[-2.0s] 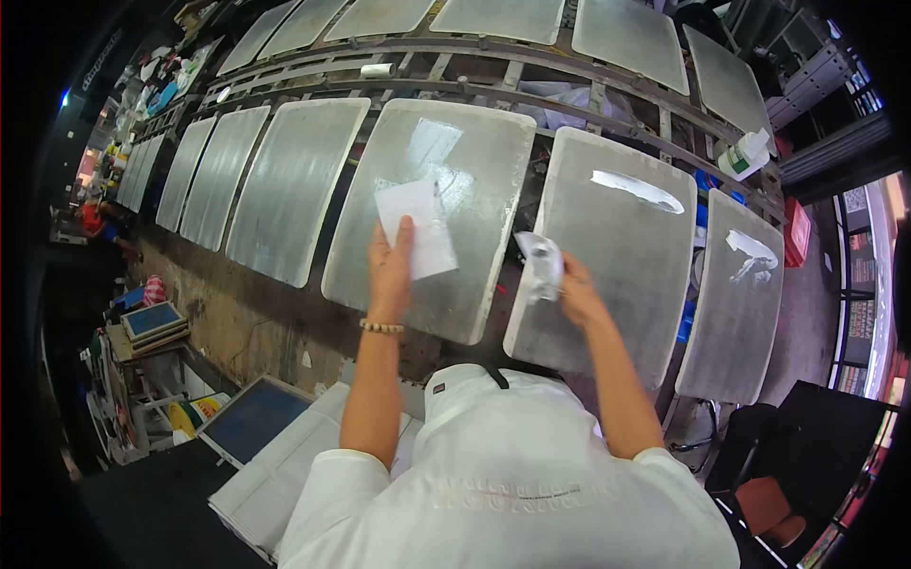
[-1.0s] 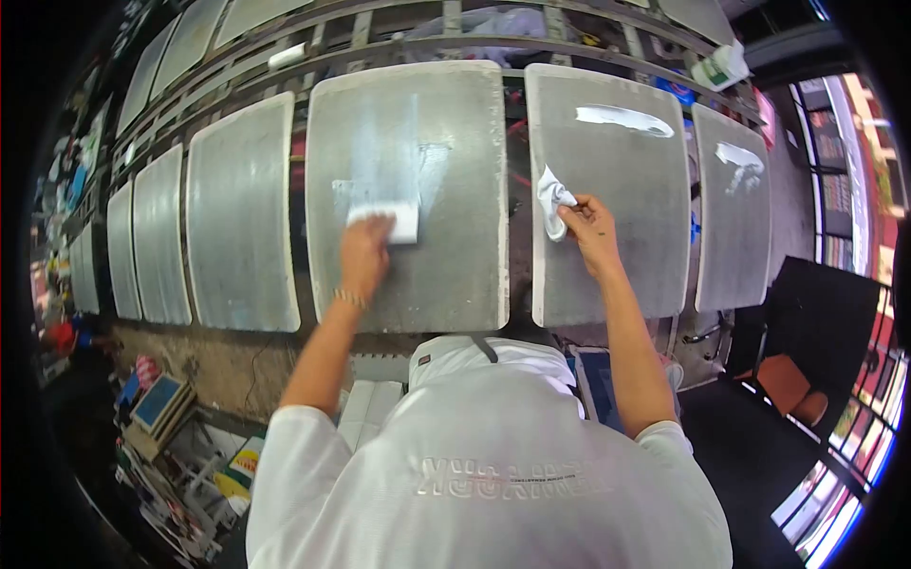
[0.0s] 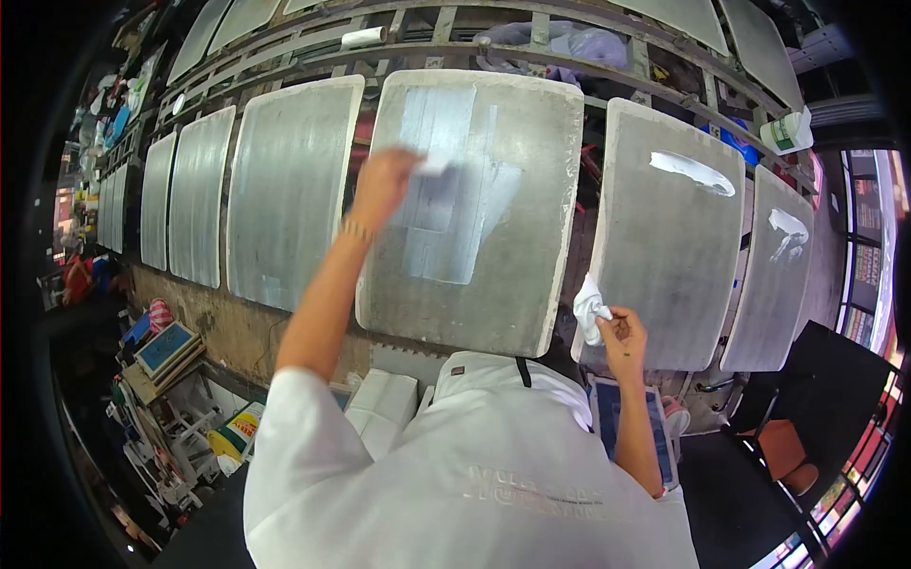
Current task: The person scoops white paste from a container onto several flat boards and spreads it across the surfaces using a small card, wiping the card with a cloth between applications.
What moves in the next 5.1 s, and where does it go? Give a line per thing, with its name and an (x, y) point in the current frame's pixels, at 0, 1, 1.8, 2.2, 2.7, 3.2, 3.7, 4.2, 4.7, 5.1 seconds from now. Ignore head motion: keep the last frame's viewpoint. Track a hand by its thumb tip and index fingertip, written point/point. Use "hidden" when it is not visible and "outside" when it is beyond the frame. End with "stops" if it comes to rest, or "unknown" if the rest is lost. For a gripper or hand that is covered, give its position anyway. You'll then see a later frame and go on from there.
small white spreading card: (427, 166) (426, 295) (459, 289) (537, 154) (525, 276) (547, 94) (525, 354) (500, 102) (498, 248) (460, 310)
crumpled white cloth: (591, 309) (621, 338) (616, 306) (644, 313) (649, 329) (658, 325) (642, 334) (651, 341) (625, 316) (616, 312)
left hand: (402, 170)/(420, 158) (401, 305)/(418, 288) (444, 303)/(462, 283) (514, 155)/(533, 144) (511, 288)/(530, 270) (530, 91)/(545, 87) (510, 369)/(528, 348) (487, 100)/(505, 92) (473, 260)/(493, 242) (432, 327)/(453, 303)
right hand: (599, 317)/(605, 309) (632, 341)/(637, 330) (629, 317)/(633, 304) (656, 322)/(661, 311) (659, 341)/(665, 331) (668, 335)/(674, 325) (657, 338)/(660, 329) (662, 349)/(666, 338) (640, 321)/(642, 310) (632, 316)/(633, 304)

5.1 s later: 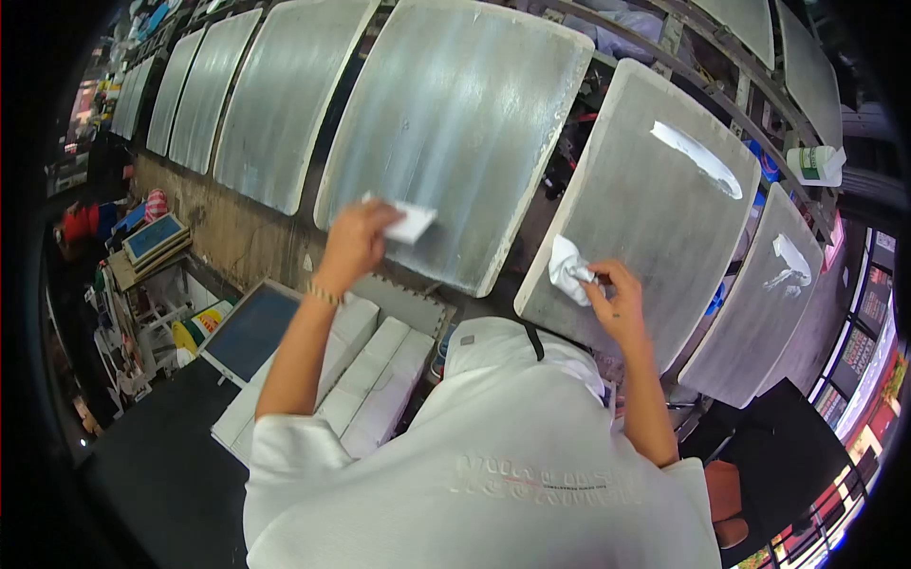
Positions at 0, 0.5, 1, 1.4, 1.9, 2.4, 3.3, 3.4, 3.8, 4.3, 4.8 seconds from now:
small white spreading card: (403, 220) (470, 28) (377, 253) (446, 6) (382, 176) (334, 184) (468, 214) (485, 224) (519, 272) (471, 242) (495, 197)
crumpled white cloth: (569, 269) (574, 280) (540, 249) (575, 259) (562, 254) (563, 250) (528, 219) (529, 229) (549, 220) (570, 158) (535, 146)
left hand: (370, 231)/(397, 212) (438, 22)/(460, 16) (354, 259)/(372, 244) (417, 4)/outside (355, 181)/(376, 168) (330, 196)/(327, 168) (477, 234)/(470, 204) (495, 248)/(488, 217) (525, 285)/(526, 252) (469, 259)/(475, 224) (481, 227)/(493, 195)
right hand: (587, 279)/(591, 266) (588, 294)/(594, 282) (557, 261)/(560, 247) (588, 273)/(594, 261) (579, 266)/(585, 252) (573, 258)/(578, 245) (529, 233)/(542, 217) (531, 233)/(544, 223) (554, 213)/(566, 206) (582, 160)/(589, 143) (525, 158)/(552, 144)

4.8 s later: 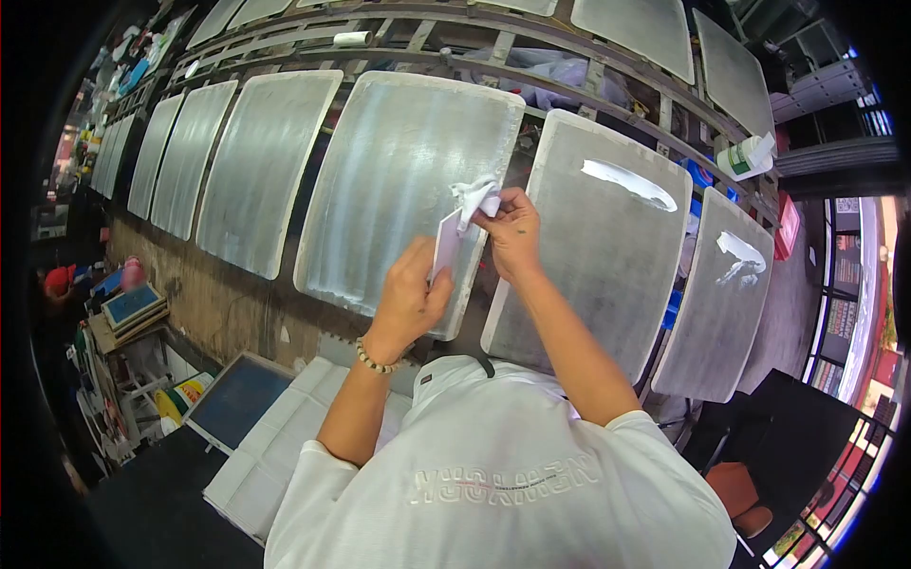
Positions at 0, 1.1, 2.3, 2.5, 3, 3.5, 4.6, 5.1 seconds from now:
small white spreading card: (447, 242) (359, 324) (327, 319) (318, 297) (381, 102) (397, 76) (346, 211) (389, 160)
crumpled white cloth: (477, 198) (548, 270) (527, 281) (529, 282) (571, 307) (572, 288) (544, 292) (563, 311)
left hand: (439, 268)/(446, 240) (344, 332)/(361, 313) (312, 332)/(329, 315) (298, 312)/(314, 289) (364, 112)/(383, 97) (373, 73)/(391, 65) (323, 222)/(339, 205) (362, 161)/(381, 148)
right hand: (470, 209)/(490, 194) (548, 275)/(559, 261) (527, 288)/(538, 271) (527, 290)/(540, 272) (570, 315)/(586, 303) (570, 297)/(586, 284) (541, 301)/(557, 283) (559, 320)/(574, 304)

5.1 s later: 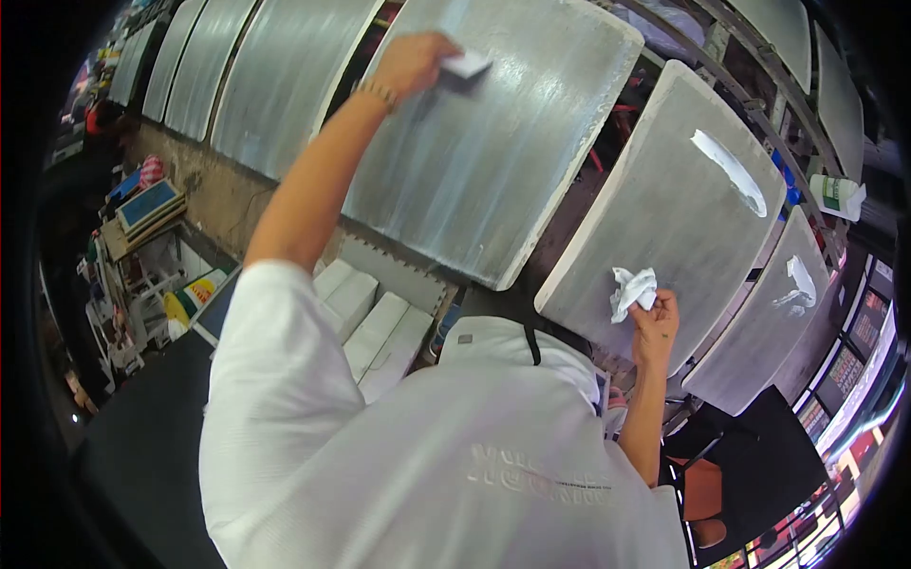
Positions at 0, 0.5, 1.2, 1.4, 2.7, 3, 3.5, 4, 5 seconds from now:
small white spreading card: (464, 63) (396, 226) (483, 171) (435, 319) (449, 335) (422, 314) (636, 294) (726, 373) (719, 426)
crumpled white cloth: (633, 292) (631, 275) (652, 301) (650, 286) (661, 334) (660, 356) (687, 415) (662, 455) (762, 421)
left hand: (428, 58)/(456, 47) (367, 239)/(392, 220) (459, 182)/(487, 162) (415, 318)/(436, 302) (433, 341)/(446, 332) (409, 329)/(416, 318) (635, 304)/(642, 276) (726, 373)/(728, 369) (713, 438)/(721, 416)
right hand: (627, 301)/(647, 287) (628, 284)/(648, 270) (647, 310)/(666, 296) (646, 295)/(665, 280) (658, 341)/(677, 327) (664, 363)/(676, 344) (688, 422)/(693, 414) (662, 461)/(665, 458) (763, 422)/(768, 416)

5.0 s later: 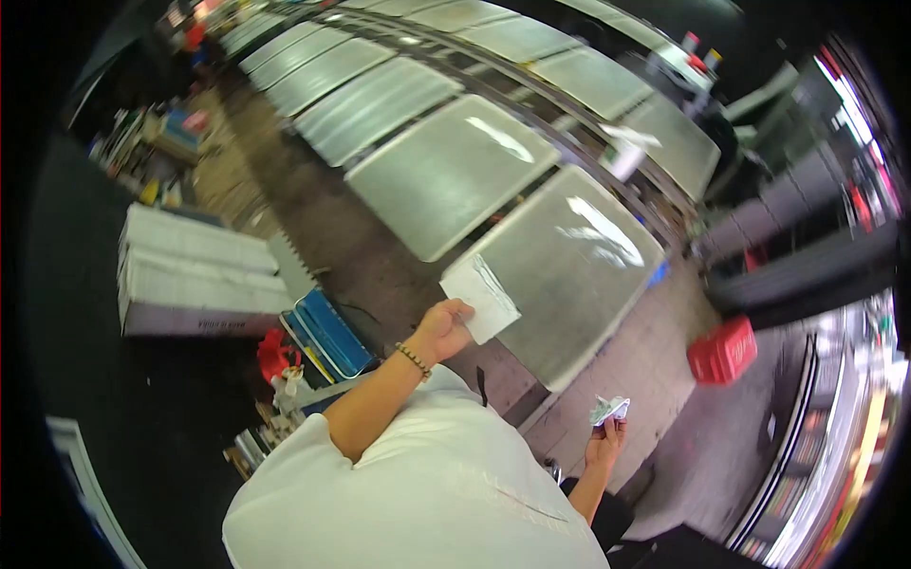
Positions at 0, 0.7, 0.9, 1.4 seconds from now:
small white spreading card: (480, 297) (274, 200) (250, 194) (223, 156)
crumpled white cloth: (609, 413) (396, 206) (353, 177) (278, 107)
left hand: (469, 305)/(484, 291) (268, 208)/(275, 198) (244, 198)/(250, 192) (219, 157)/(226, 157)
right hand: (610, 411)/(618, 406) (397, 207)/(404, 200) (353, 173)/(359, 168) (280, 104)/(282, 103)

